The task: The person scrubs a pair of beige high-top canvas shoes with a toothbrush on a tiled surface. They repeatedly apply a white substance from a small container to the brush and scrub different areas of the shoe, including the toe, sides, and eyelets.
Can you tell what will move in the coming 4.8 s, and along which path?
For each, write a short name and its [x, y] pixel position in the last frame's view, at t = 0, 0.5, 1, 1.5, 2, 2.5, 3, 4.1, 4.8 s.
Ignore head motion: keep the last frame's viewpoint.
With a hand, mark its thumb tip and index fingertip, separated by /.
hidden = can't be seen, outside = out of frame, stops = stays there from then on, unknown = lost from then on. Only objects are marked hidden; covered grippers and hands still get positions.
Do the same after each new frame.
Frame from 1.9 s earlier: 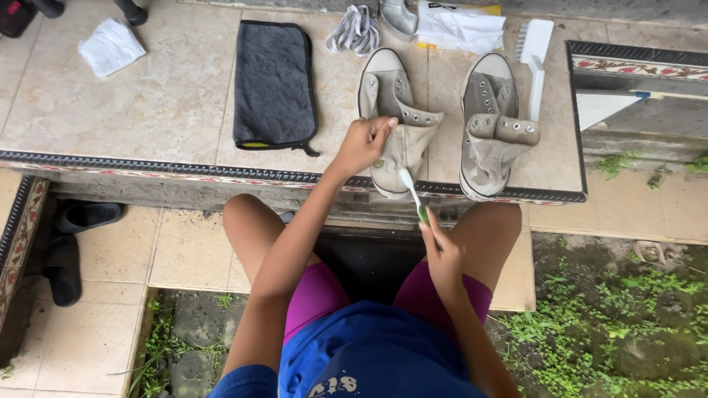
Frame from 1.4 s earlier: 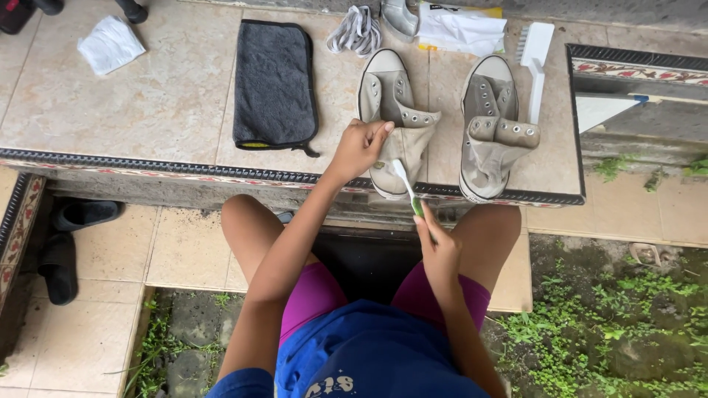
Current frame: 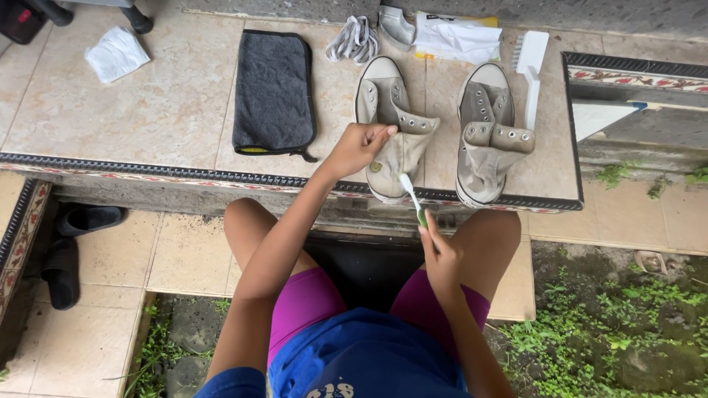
green and white toothbrush: [419, 210] [419, 217] [446, 211] [459, 148] [420, 151] [419, 139] [425, 119] [444, 110] [447, 115]
left hand: [394, 129]/[374, 153] [396, 130]/[377, 152] [398, 129]/[388, 140] [391, 140]/[394, 141] [401, 137]/[397, 147] [401, 137]/[396, 148] [393, 131]/[376, 151] [392, 130]/[384, 152] [391, 130]/[384, 152]
right hand: [423, 233]/[428, 216] [424, 239]/[426, 221] [458, 222]/[456, 212] [485, 158]/[501, 127] [431, 121]/[427, 128] [433, 108]/[428, 113] [438, 83]/[435, 96] [467, 75]/[463, 80] [478, 85]/[472, 93]

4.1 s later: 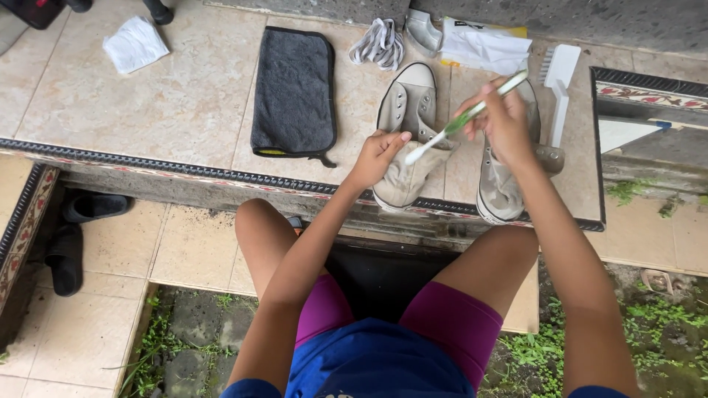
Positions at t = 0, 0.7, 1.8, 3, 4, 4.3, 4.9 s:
green and white toothbrush: [462, 119] [466, 125] [471, 119] [449, 152] [455, 147] [464, 149] [448, 166]
right hand: [489, 86]/[484, 90] [499, 97]/[492, 104] [504, 91]/[494, 100] [475, 121]/[470, 128] [483, 117]/[475, 124] [493, 120]/[483, 129] [469, 144]/[459, 150]

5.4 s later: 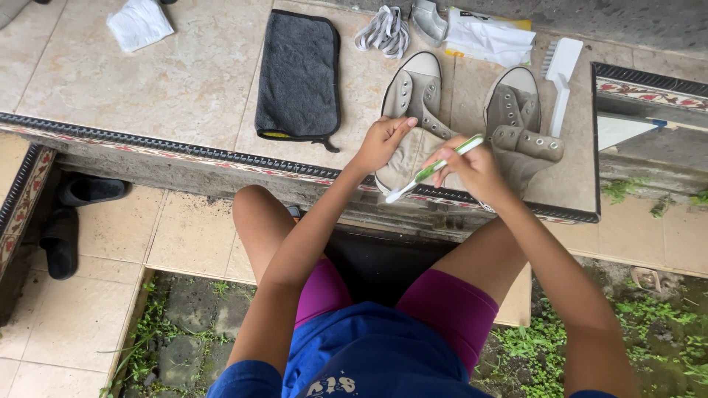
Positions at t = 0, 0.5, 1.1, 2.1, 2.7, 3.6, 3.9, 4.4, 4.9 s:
green and white toothbrush: [433, 170] [464, 131] [480, 108] [470, 93] [442, 120] [432, 135] [464, 111] [423, 151] [453, 122]
right hand: [445, 150]/[438, 156] [488, 107]/[477, 114] [512, 76]/[505, 88] [486, 56]/[483, 75] [450, 98]/[441, 108] [431, 121]/[424, 130] [474, 83]/[458, 99] [424, 135]/[420, 144] [461, 102]/[442, 113]

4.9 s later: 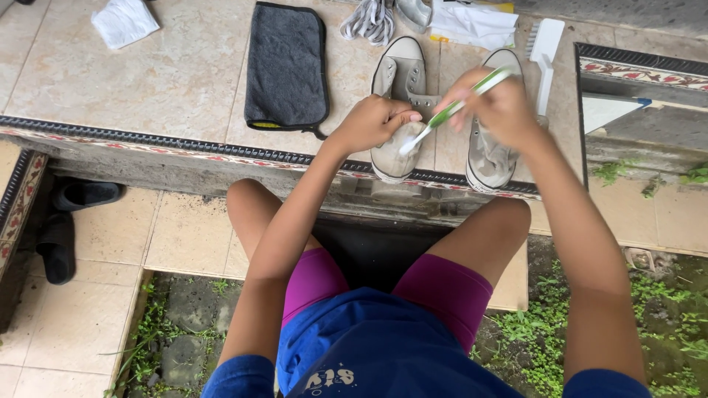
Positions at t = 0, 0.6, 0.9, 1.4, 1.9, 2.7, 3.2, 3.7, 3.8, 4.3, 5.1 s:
green and white toothbrush: [451, 111] [436, 126] [463, 104] [426, 134] [457, 106] [437, 132] [444, 131] [438, 134] [434, 139] [511, 112] [465, 149]
left hand: [419, 117]/[398, 132] [422, 116]/[400, 130] [422, 113]/[407, 128] [411, 119]/[414, 124] [414, 113]/[408, 123] [417, 117]/[412, 129] [418, 119]/[411, 129] [419, 119]/[411, 128] [419, 120]/[410, 130] [398, 122]/[388, 137] [372, 158]/[381, 125]
right hand: [459, 90]/[440, 102] [439, 112]/[429, 119] [473, 76]/[462, 91] [428, 118]/[416, 128] [480, 78]/[467, 90] [450, 118]/[440, 124] [461, 117]/[448, 123] [441, 121]/[435, 129] [438, 125]/[431, 135] [554, 103]/[540, 102] [482, 164]/[487, 159]

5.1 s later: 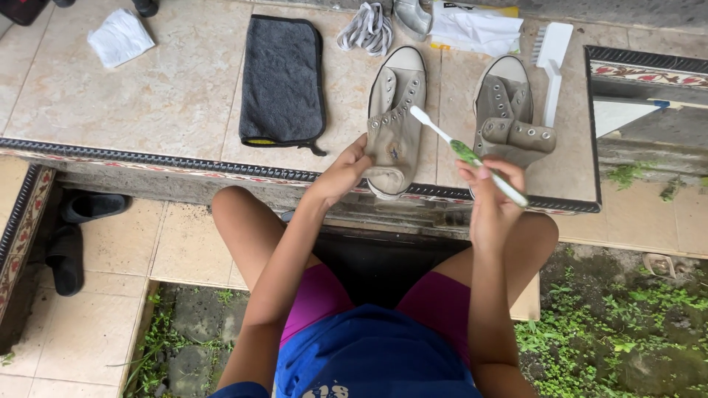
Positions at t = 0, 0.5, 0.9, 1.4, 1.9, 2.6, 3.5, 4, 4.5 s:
green and white toothbrush: [465, 154] [405, 153] [412, 151] [417, 151] [430, 142] [437, 139] [435, 147] [440, 140] [436, 120]
left hand: [371, 164]/[380, 130] [372, 170]/[378, 138] [374, 173]/[378, 134] [374, 173]/[378, 136] stops
right hand: [482, 169]/[487, 163] [415, 167]/[417, 168] [428, 164]/[427, 167] [432, 163]/[434, 170] [444, 157]/[445, 164] [448, 148]/[453, 158] [446, 162]/[448, 174] [450, 154]/[449, 164] [442, 132]/[445, 141]

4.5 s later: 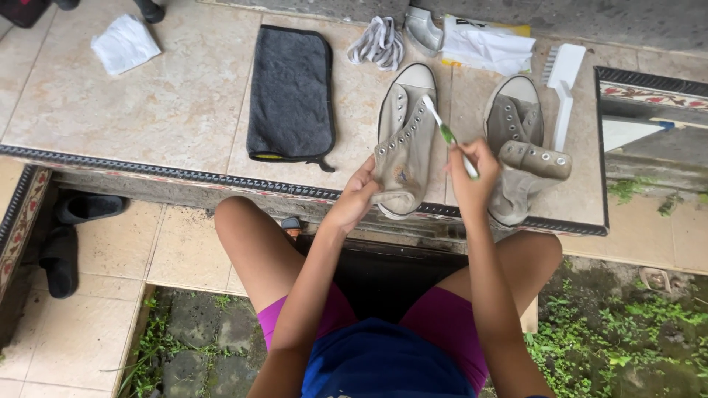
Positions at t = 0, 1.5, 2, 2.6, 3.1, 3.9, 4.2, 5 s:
green and white toothbrush: [449, 136] [441, 148] [457, 153] [452, 175] [453, 160] [426, 175] [438, 173] [447, 178]
right hand: [455, 148]/[457, 157] [455, 157]/[452, 168] [473, 164]/[469, 174] [468, 184]/[466, 197] [467, 171]/[467, 183] [444, 188]/[443, 198] [457, 186]/[455, 195] [464, 190]/[464, 196]

